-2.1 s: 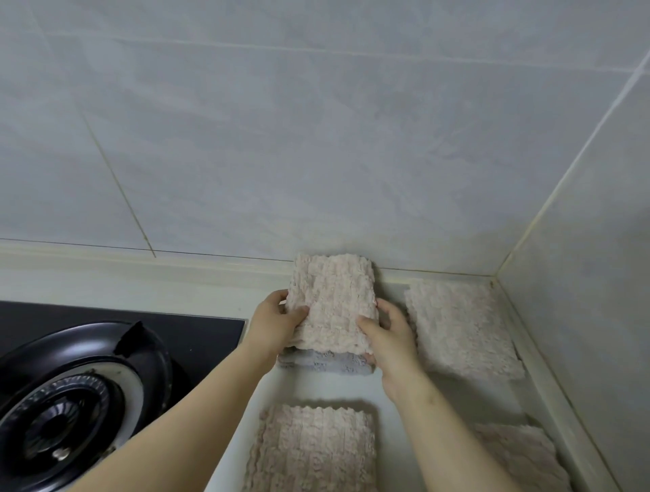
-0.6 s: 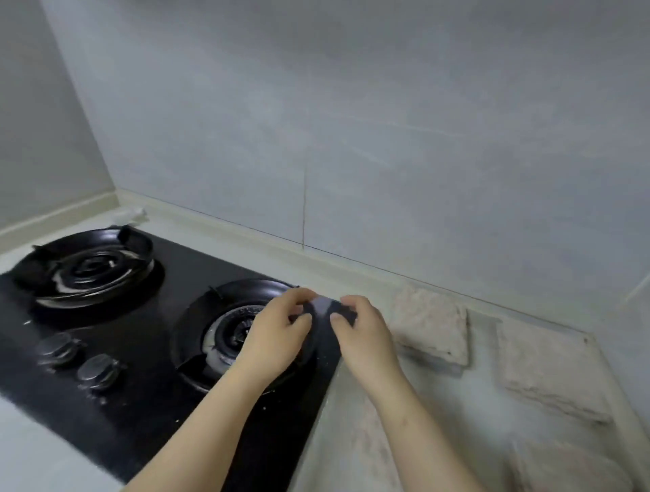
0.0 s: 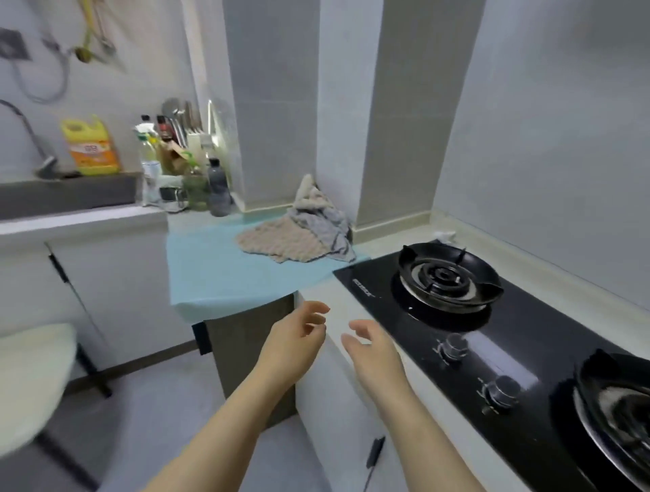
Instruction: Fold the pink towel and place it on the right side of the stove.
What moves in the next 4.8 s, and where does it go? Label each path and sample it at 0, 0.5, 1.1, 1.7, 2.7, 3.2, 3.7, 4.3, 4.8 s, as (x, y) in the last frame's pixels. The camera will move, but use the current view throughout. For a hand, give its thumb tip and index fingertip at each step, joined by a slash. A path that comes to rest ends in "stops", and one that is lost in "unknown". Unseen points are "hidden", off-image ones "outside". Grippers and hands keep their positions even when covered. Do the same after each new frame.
pink towel: (281, 240) (281, 240) (288, 235) (285, 244) (240, 260) (254, 272) stops
gray towel: (325, 231) (325, 231) (325, 231) (325, 231) (325, 231) (286, 255) (296, 211) (269, 222) (269, 222)
left hand: (322, 319)/(332, 305) (226, 253)/(233, 245) (252, 243)/(261, 235) (241, 234)/(243, 239) (196, 233)/(201, 238) (224, 226)/(220, 228) (261, 193)/(263, 193) (251, 219)/(260, 215) (252, 229)/(260, 231)
right hand: (346, 334)/(346, 318) (253, 260)/(256, 255) (246, 238)/(256, 239) (249, 236)/(251, 245) (204, 244)/(200, 254) (232, 251)/(250, 239) (266, 211)/(274, 202) (261, 248)/(278, 242) (258, 253)/(264, 249)

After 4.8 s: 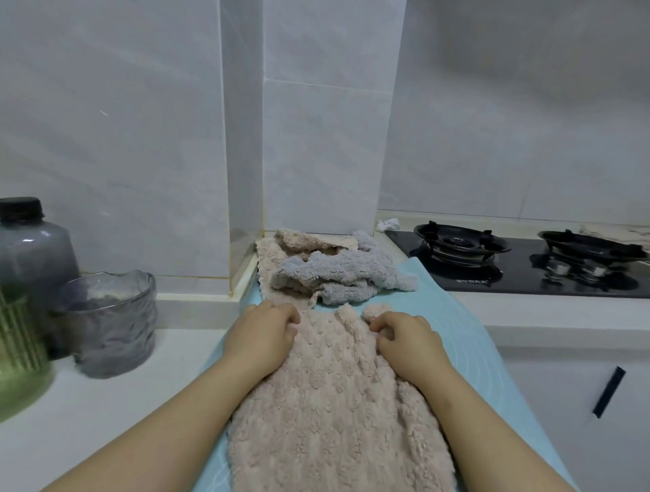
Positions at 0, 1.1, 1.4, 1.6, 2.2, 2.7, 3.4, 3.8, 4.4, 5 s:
pink towel: (335, 401) (339, 405) (344, 398) (341, 400) (341, 380) (340, 368) (348, 368) (363, 399) (356, 440) (342, 379)
left hand: (292, 318)/(298, 312) (281, 321)/(294, 316) (281, 352)/(297, 356) (313, 467)/(305, 435) (292, 477)/(304, 454) (242, 439)/(256, 420) (227, 406)/(255, 389) (207, 447)/(243, 457) (205, 456)/(203, 474) (239, 320)/(236, 334)
right hand: (385, 332)/(366, 325) (419, 336)/(412, 324) (460, 384)/(452, 357) (463, 406)/(448, 378) (432, 422)/(405, 387) (424, 408)/(419, 410) (470, 421)/(458, 384) (537, 488)/(513, 480) outside (433, 328)/(450, 346)

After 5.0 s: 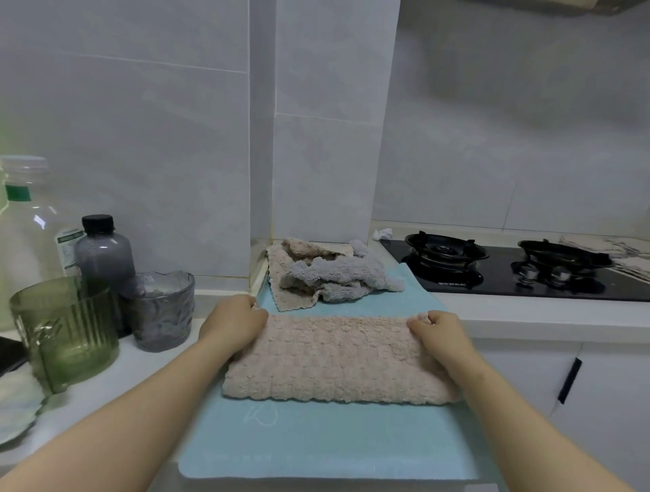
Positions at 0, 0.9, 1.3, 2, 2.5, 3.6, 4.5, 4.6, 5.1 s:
pink towel: (338, 360) (335, 366) (340, 352) (341, 349) (341, 349) (352, 358) (336, 351) (331, 350) (285, 349)
left hand: (258, 310)/(256, 321) (270, 319)/(268, 323) (272, 298)/(270, 302) (269, 304)/(278, 304) (268, 309)/(277, 298) (372, 329)/(360, 306) (298, 347)/(297, 317) (283, 328)/(281, 302) (256, 306)/(270, 297)
right hand: (411, 318)/(422, 331) (405, 329)/(412, 344) (411, 310)/(409, 313) (416, 312)/(414, 316) (417, 313)/(415, 316) (421, 353)/(435, 363) (414, 340)/(418, 347) (399, 318)/(403, 327) (273, 304)/(278, 303)

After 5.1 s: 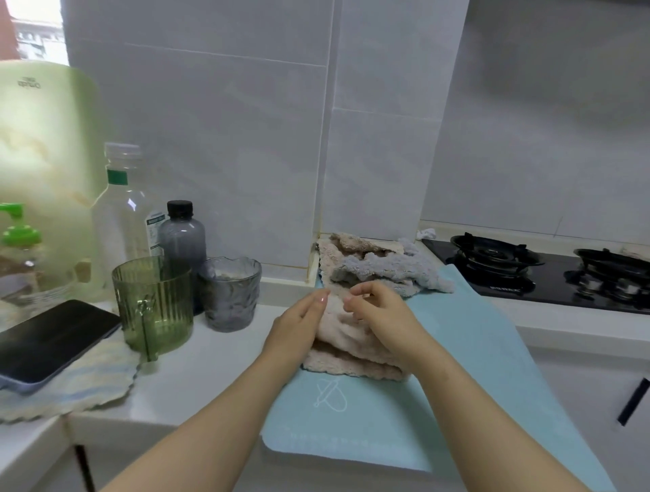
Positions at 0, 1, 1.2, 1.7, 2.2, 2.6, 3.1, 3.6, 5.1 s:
pink towel: (350, 340) (350, 343) (351, 343) (353, 338) (355, 337) (354, 337) (362, 335) (440, 338) outside
left hand: (323, 296)/(333, 288) (340, 325)/(340, 306) (337, 326)/(339, 307) (334, 322)/(329, 306) (326, 320)/(329, 305) (330, 332)/(308, 314) (331, 345)/(315, 347) (407, 327)/(407, 300) outside
right hand: (342, 295)/(345, 294) (364, 323)/(361, 308) (364, 325)/(362, 312) (372, 326)/(393, 330) (380, 320)/(391, 304) (376, 329)/(395, 305) (383, 344)/(392, 327) (481, 340)/(483, 336) outside

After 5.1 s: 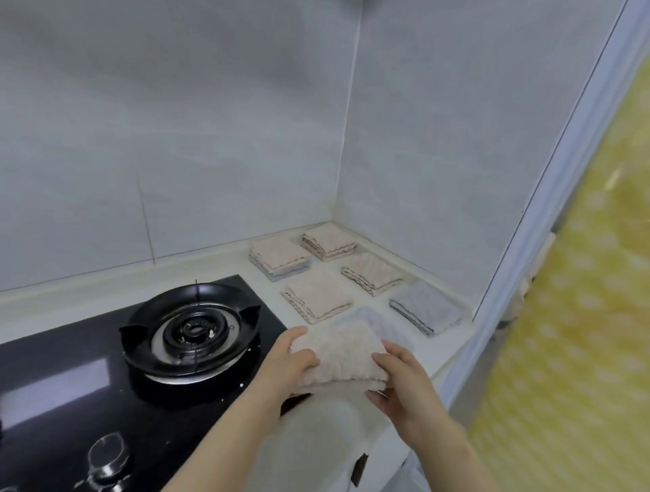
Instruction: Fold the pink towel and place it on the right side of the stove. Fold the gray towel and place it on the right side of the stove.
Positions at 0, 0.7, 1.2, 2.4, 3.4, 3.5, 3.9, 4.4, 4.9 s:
pink towel: (338, 357) (367, 261) (377, 265) (370, 265) hidden hidden hidden hidden hidden
left hand: (314, 352)/(314, 328) (357, 264)/(351, 253) (370, 271)/(363, 261) (367, 268)/(352, 258) outside outside unknown
right hand: (372, 356)/(371, 343) (377, 257)/(374, 255) (391, 263)/(386, 253) (378, 264)/(369, 254) outside outside unknown

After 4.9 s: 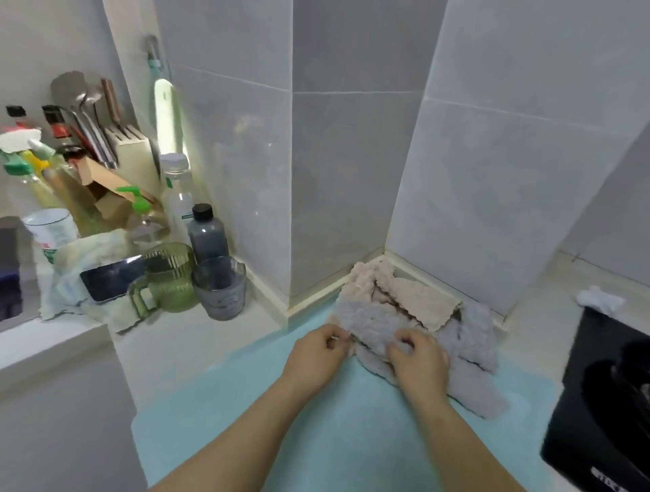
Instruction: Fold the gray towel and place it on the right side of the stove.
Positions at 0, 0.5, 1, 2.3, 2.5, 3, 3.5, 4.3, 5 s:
gray towel: (391, 340) (375, 381) (368, 390) (327, 415) (326, 419) (350, 401) (345, 398) (354, 440) (357, 426)
left hand: (344, 342)/(353, 342) (327, 369)/(345, 319) (305, 379)/(313, 355) (305, 357)/(299, 351) (300, 344)/(291, 343) (311, 333)/(326, 311) (299, 380)/(292, 374) (307, 337)/(296, 359) (305, 363)/(310, 365)
right hand: (390, 343)/(393, 330) (331, 404)/(339, 417) (330, 423)/(338, 396) (324, 443)/(332, 454) (333, 411)/(360, 432) (374, 399)/(405, 395) (369, 435)/(379, 422) outside (381, 440)/(385, 441)

